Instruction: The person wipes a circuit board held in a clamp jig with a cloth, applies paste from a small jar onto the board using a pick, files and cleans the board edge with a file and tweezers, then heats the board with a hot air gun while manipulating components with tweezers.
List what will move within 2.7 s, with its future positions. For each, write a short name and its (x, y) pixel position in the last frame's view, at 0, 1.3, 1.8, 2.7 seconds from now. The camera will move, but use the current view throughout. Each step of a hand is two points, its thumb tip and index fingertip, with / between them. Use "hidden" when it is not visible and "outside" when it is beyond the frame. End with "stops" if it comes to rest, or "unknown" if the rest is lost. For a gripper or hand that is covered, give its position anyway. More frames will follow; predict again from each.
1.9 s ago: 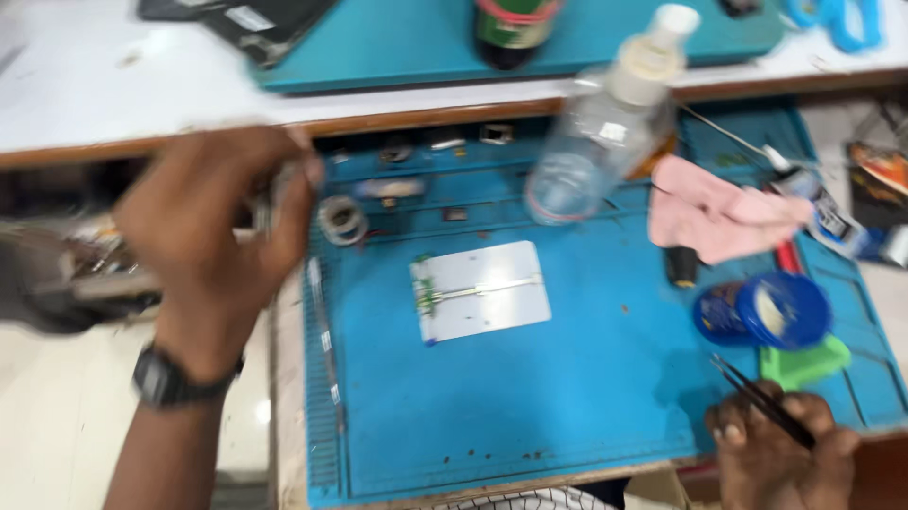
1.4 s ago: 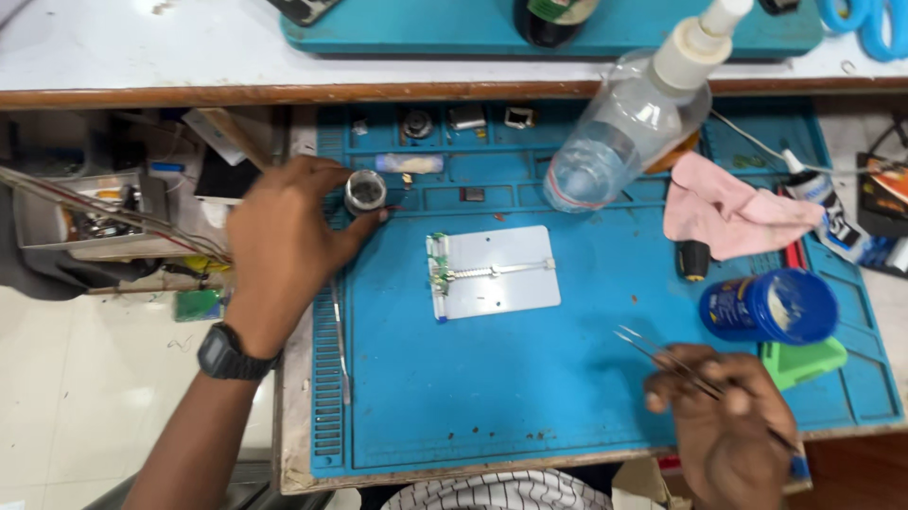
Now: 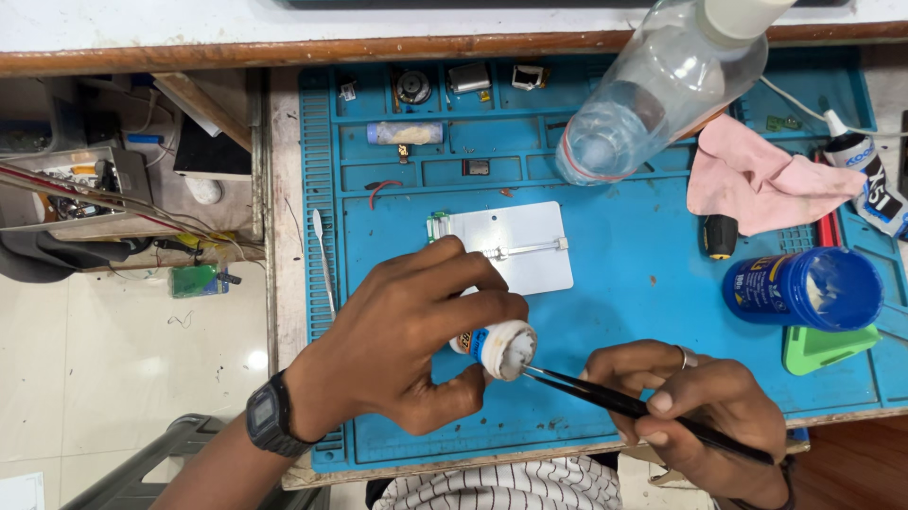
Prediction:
small white paste jar: (497, 347) (487, 338) (477, 349) (387, 205)
black tweezers: (641, 411) (631, 406) (651, 444) (601, 378)
left hand: (461, 380)/(511, 320) (476, 376)/(496, 316) (457, 380)/(482, 324) (389, 232)/(379, 175)
right hand: (657, 426)/(666, 393) (616, 426)/(636, 404) (643, 456)/(677, 435) (582, 387)/(585, 354)

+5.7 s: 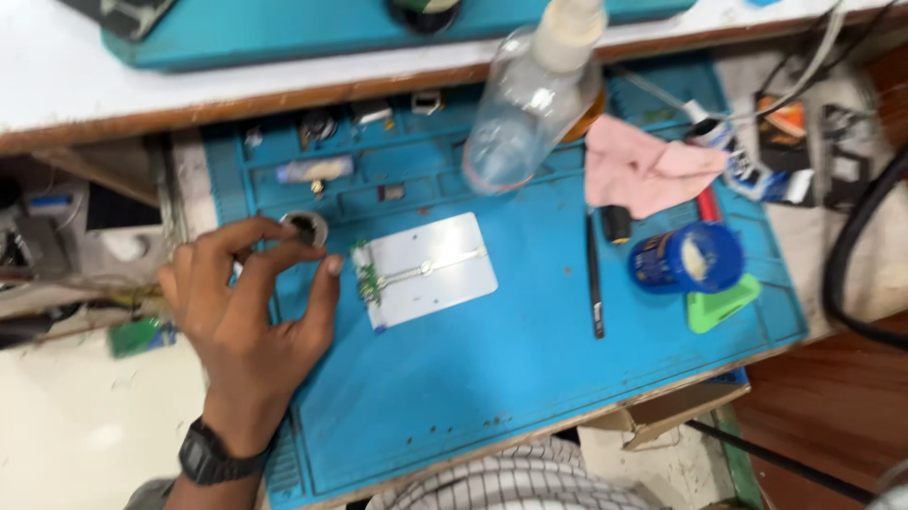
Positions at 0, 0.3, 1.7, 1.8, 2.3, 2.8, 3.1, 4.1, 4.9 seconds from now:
black tweezers: (593, 275) (593, 275) (593, 275) (593, 275) (593, 275) (593, 275) (591, 267) (615, 270) (573, 333)
black hot air gun: hidden hidden (405, 197) (299, 204) (178, 205) (183, 210) (221, 205) (260, 197) (255, 194)
left hand: (328, 257)/(309, 261) (297, 259)/(271, 268) (491, 245)/(448, 261) (413, 219)/(386, 258) (311, 208)/(303, 226) (310, 213)/(309, 242) (321, 216)/(323, 239) (329, 190)/(335, 226) (327, 188)/(335, 212)
right hand: (828, 46)/(804, 18) (642, 178)/(644, 127) unknown

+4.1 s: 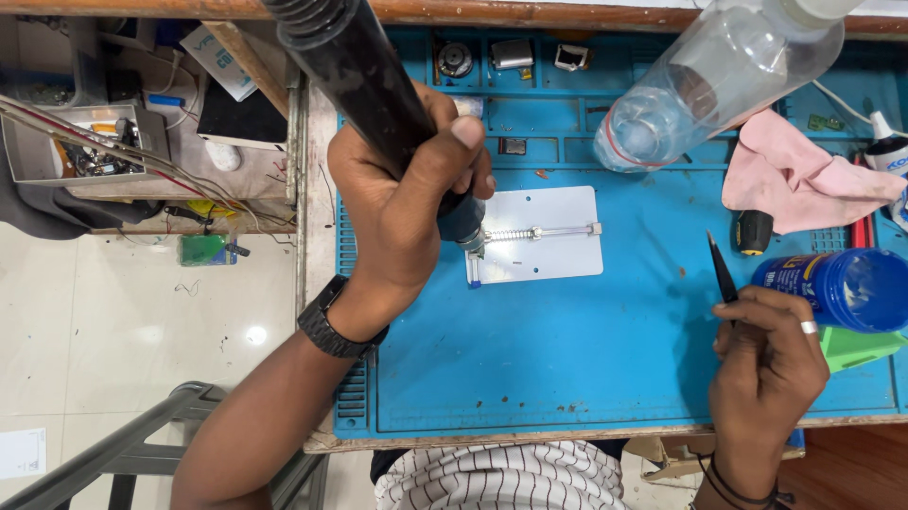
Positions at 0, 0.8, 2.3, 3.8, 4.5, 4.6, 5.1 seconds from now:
black tweezers: (726, 286) (673, 341) (599, 304) (605, 299) (633, 269) (638, 269) (649, 263)
black hot air gun: (390, 120) (384, 116) (418, 137) (407, 134) (404, 137) stops
left hand: (461, 127)/(452, 169) (458, 126)/(455, 154) (522, 167)/(491, 197) (505, 169)/(485, 182) (504, 172)/(481, 189) stops
right hand: (743, 312)/(721, 312) (658, 347)/(666, 311) (564, 306)/(566, 288) (571, 300)/(573, 287) (601, 267)/(592, 260) (603, 265)/(593, 259) (623, 250)/(607, 253)

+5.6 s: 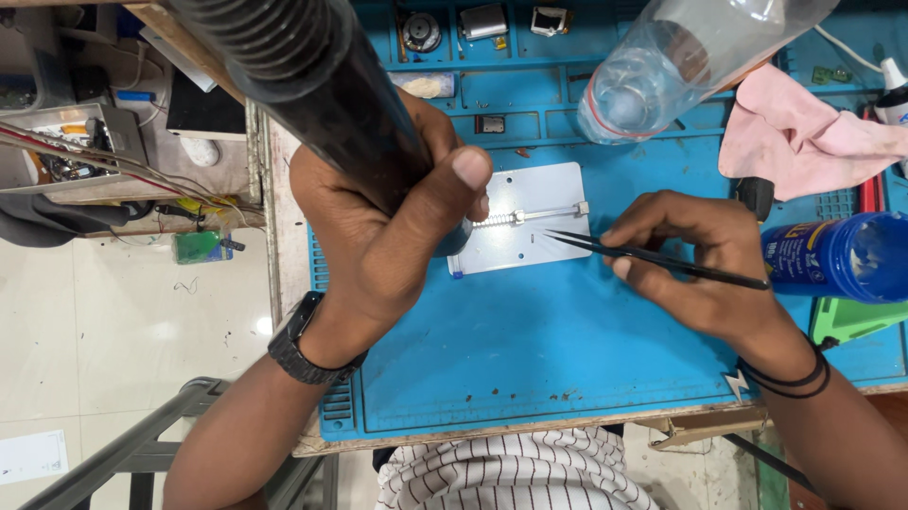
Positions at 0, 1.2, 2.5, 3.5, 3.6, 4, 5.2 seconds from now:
black tweezers: (658, 259) (642, 251) (635, 244) (634, 246) (632, 248) (629, 246) (618, 239)
black hot air gun: (357, 127) (361, 124) (403, 124) (400, 126) (400, 142) (399, 134) (403, 126)
left hand: (476, 161)/(451, 188) (474, 149)/(457, 169) (505, 145)/(469, 199) (503, 153)/(465, 203) (506, 162)/(465, 208) (498, 155)/(468, 198) (491, 146)/(472, 171)
right hand: (620, 265)/(614, 245) (611, 250)/(602, 240) (601, 243)/(596, 230) (603, 247)/(594, 235) (601, 248)/(594, 236) (599, 248)/(592, 236) (598, 241)/(582, 228)

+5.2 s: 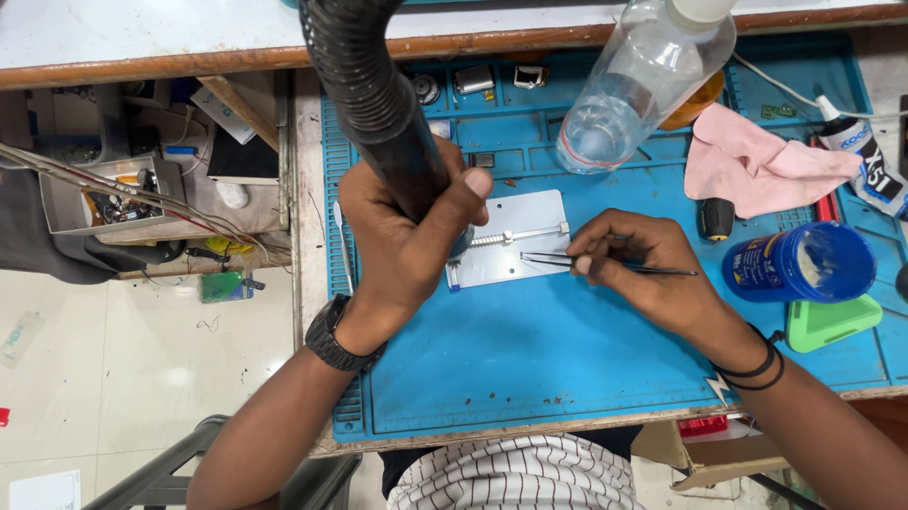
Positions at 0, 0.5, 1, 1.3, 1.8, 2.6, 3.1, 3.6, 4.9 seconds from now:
black tweezers: (610, 264) (611, 265) (611, 267) (609, 267) (608, 271) (554, 274) (552, 275) (552, 277) (636, 272)
black hot air gun: (407, 163) (403, 163) (391, 158) (386, 147) (387, 150) (388, 153) (360, 142) stops
left hand: (481, 177)/(466, 199) (477, 179)/(463, 203) (469, 174)/(456, 201) (465, 162)/(452, 192) (467, 168)/(455, 194) (469, 170)/(458, 202) (449, 164)/(442, 196) stops
right hand: (591, 265)/(576, 254) (592, 266)/(576, 256) (592, 268)/(577, 256) (591, 269)/(575, 257) (578, 274)/(573, 262) (551, 288)/(538, 267) (548, 288)/(535, 268) (551, 289)/(539, 274) (623, 274)/(619, 265)

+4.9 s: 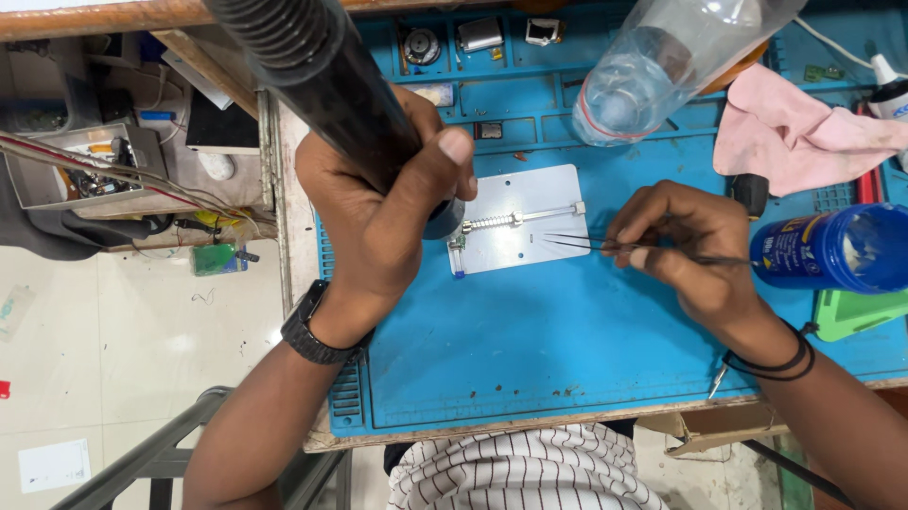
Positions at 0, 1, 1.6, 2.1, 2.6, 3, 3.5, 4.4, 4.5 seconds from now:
black tweezers: (650, 251) (634, 243) (604, 253) (582, 234) stops
black hot air gun: (355, 113) (351, 112) (369, 110) (383, 111) (372, 112) (357, 121) (318, 109) (337, 111) (343, 117)
left hand: (454, 139)/(443, 173) (449, 142)/(444, 173) (468, 137)/(456, 181) (479, 136)/(455, 184) (475, 134)/(459, 173) (475, 143)/(455, 179) (447, 136)/(436, 165) (454, 131)/(441, 171) (457, 136)/(444, 175)
right hand: (636, 252)/(632, 243) (631, 246)/(618, 236) (599, 256)/(594, 248) (588, 238)/(574, 228) (577, 240)/(561, 228) stops

